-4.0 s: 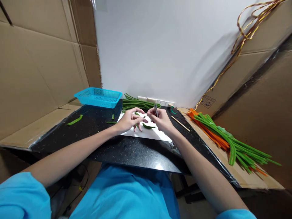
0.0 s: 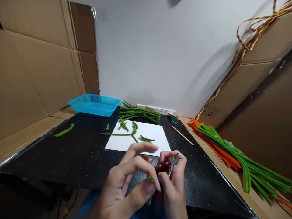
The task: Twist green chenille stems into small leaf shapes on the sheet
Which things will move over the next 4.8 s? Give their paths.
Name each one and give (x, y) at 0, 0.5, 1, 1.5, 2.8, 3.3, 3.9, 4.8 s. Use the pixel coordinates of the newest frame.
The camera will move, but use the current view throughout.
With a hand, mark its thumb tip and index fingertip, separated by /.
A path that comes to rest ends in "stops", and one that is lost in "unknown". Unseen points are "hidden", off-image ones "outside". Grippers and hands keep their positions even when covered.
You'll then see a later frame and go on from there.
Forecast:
red-handled cutting pliers: (165, 170) (160, 165) (153, 170) (172, 184) (159, 180) (158, 182) (161, 175) (158, 171)
short folded green chenille stem: (151, 190) (156, 194) (154, 173) (137, 153) (129, 161) (128, 162) (125, 164) (125, 156)
left hand: (145, 191)/(148, 190) (169, 177)/(171, 181) (155, 157)/(156, 157) (137, 152)/(140, 152) (141, 152)/(143, 157) (140, 157)/(141, 166) (137, 157)/(139, 161) (129, 144)/(130, 155)
right hand: (159, 167)/(168, 156) (148, 168)/(166, 142) (143, 172)/(148, 144) (160, 178)/(163, 159) (153, 176)/(150, 158) (151, 187)/(152, 167) (150, 176)/(150, 158) (149, 169)/(150, 156)

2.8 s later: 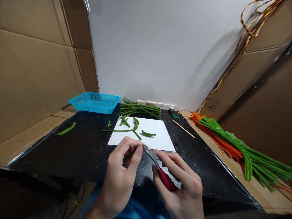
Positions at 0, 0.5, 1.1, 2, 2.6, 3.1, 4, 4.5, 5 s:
red-handled cutting pliers: (162, 172) (161, 174) (164, 167) (161, 163) (160, 163) (161, 164) (156, 171) (157, 171) (155, 172)
short folded green chenille stem: (131, 155) (131, 156) (128, 158) (127, 150) (131, 153) (140, 153) (139, 152) (130, 157) (126, 157)
left hand: (143, 146)/(145, 150) (142, 151)/(144, 159) (140, 151)/(142, 154) (131, 138)/(132, 149) (134, 143)/(134, 146) (143, 147)/(134, 156) (145, 147)/(138, 153) (144, 152)/(139, 152) (140, 153)/(136, 153)
right hand: (156, 168)/(152, 151) (154, 178)/(155, 160) (153, 168)/(152, 152) (152, 162)/(152, 149) (153, 163)/(152, 150) (153, 164)/(152, 150) (149, 173)/(146, 156) (152, 171)/(147, 157) (152, 175)/(147, 164)

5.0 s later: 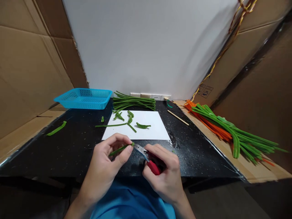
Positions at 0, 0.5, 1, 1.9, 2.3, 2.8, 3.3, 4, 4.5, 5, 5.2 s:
red-handled cutting pliers: (151, 161) (151, 161) (152, 160) (155, 160) (156, 159) (155, 159) (156, 159) (167, 139) (159, 135) (160, 139) (160, 140)
short folded green chenille stem: (120, 150) (121, 149) (121, 149) (128, 149) (132, 145) (130, 146) (128, 145) (114, 139) (124, 142) stops
left hand: (134, 144)/(131, 145) (134, 145)/(131, 147) (135, 146)/(133, 146) (143, 146)/(142, 148) (144, 143)/(141, 146) (141, 141)/(138, 148) (138, 139)/(136, 149) (124, 132)/(124, 138) (135, 137)/(136, 141) (134, 137)/(135, 143) (134, 136)/(135, 143)
right hand: (148, 164)/(142, 154) (148, 165)/(143, 155) (147, 161)/(145, 159) (151, 158)/(153, 165) (149, 154)/(154, 164) (148, 156)/(155, 166) (146, 154)/(154, 165) (168, 138)/(159, 135) (162, 134)/(155, 131) (161, 138)/(153, 134) (160, 140)/(152, 135)

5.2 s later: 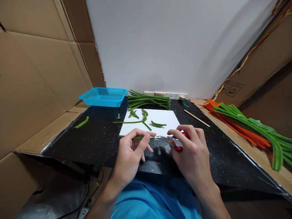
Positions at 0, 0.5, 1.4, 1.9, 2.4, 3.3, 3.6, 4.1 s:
red-handled cutting pliers: (178, 140) (178, 142) (175, 145) (168, 144) (169, 144) (177, 140) stops
short folded green chenille stem: (142, 139) (140, 138) (139, 137) (133, 134) (134, 133) (145, 139) (145, 140) (155, 143)
left hand: (152, 133)/(151, 141) (149, 131)/(146, 139) (144, 135)/(145, 134) (136, 128)/(134, 129) (139, 129)/(132, 126) (149, 141)/(146, 142) (148, 141)/(146, 141) (152, 148)/(156, 146)
right hand: (176, 140)/(168, 134) (175, 140)/(170, 135) (169, 143)/(170, 143) (164, 145)/(166, 142) (162, 144)/(164, 126) (150, 150)/(142, 151) (151, 147)/(147, 147) (156, 143)/(153, 143)

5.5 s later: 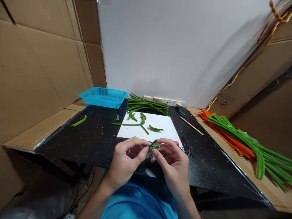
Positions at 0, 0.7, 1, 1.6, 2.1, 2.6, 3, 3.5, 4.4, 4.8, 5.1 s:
short folded green chenille stem: (153, 146) (155, 147) (154, 148) (151, 150) (152, 150) (152, 150) (151, 152) (152, 151) (151, 151) (157, 161) (153, 164)
left hand: (149, 147)/(152, 147) (151, 154)/(157, 153) (149, 154)/(156, 153) (148, 154)/(153, 159) (146, 151)/(149, 154) (145, 150)/(149, 152) (143, 148)/(149, 154) (150, 154)/(151, 151) (145, 148)/(149, 153) (149, 166)/(157, 163) (143, 168)/(152, 169)
right hand: (153, 149)/(154, 144) (157, 147)/(156, 144) (157, 147)/(155, 145) (153, 150)/(153, 147) (153, 153)/(154, 148) (153, 152)/(155, 148) (151, 153)/(153, 150) (154, 151)/(153, 150) (153, 150)/(152, 153) (158, 159)/(156, 162) (154, 164)/(153, 168)

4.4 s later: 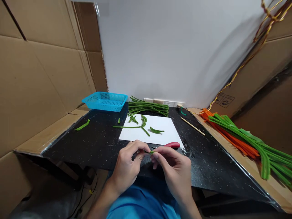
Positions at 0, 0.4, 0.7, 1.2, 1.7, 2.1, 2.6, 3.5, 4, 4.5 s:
short folded green chenille stem: (151, 152) (157, 162) (153, 165) (150, 167) (145, 163) (146, 164) (150, 162) (152, 160) (156, 163) (161, 163)
left hand: (145, 149)/(149, 155) (149, 167)/(157, 164) (143, 169)/(153, 170) (144, 163)/(147, 169) (146, 164)/(141, 164) (148, 165)/(143, 166) (152, 162)/(150, 165) (154, 161)/(153, 167) (152, 165)/(160, 168) (147, 172)/(164, 162)
right hand: (153, 151)/(152, 154) (158, 160)/(156, 163) (154, 165)/(153, 169) (156, 168)/(154, 166) (155, 168)/(150, 169) (156, 166)/(150, 168) (155, 162)/(154, 165) (157, 162)/(155, 166) (157, 158)/(159, 171) (162, 158)/(166, 168)

